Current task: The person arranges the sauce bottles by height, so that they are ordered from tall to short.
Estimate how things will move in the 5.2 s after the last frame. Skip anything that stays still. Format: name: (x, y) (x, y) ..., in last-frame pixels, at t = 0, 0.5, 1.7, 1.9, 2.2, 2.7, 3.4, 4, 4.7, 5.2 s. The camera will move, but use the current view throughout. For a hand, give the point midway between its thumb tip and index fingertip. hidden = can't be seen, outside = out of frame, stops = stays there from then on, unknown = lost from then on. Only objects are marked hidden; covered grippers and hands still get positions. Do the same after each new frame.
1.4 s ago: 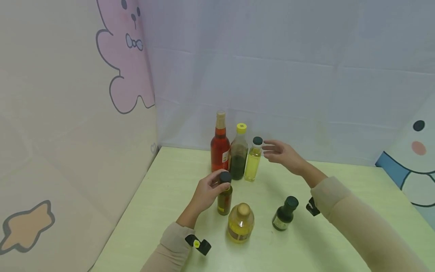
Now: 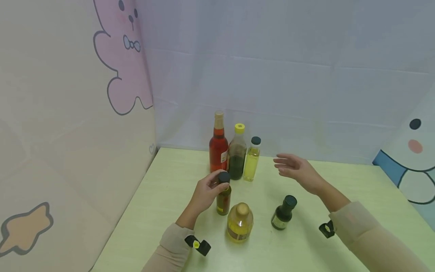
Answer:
right hand: (276, 163) (280, 170) (290, 186) (291, 188) (292, 192) (292, 197) (290, 200) stops

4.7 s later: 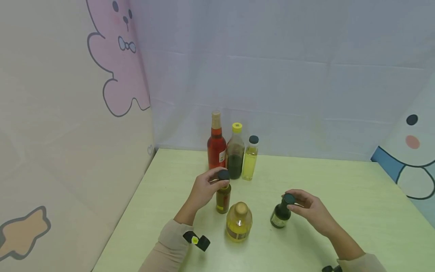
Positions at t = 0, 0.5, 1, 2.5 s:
olive oil bottle with black cap and brown label: (223, 194) (226, 194) (231, 191) (244, 183)
left hand: (227, 175) (230, 174) (235, 171) (251, 163)

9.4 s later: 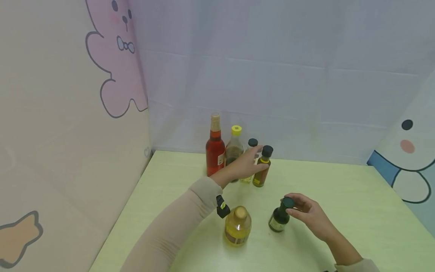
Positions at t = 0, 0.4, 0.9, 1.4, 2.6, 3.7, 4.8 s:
left hand: (264, 156) (260, 159) (257, 166) (250, 172) (240, 199) (240, 216) (242, 216)

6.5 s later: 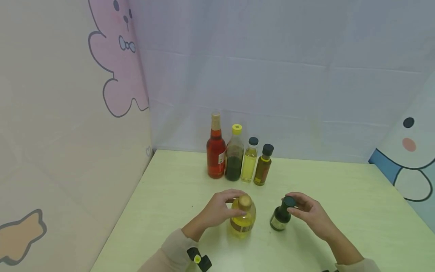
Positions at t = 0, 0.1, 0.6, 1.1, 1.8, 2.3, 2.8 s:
round bottle of yellow oil with gold cap: (243, 215) (243, 213) (247, 203) (251, 198) (257, 191) (264, 186) (272, 185)
left hand: (247, 205) (247, 203) (250, 193) (254, 187) (259, 180) (267, 176) (274, 174)

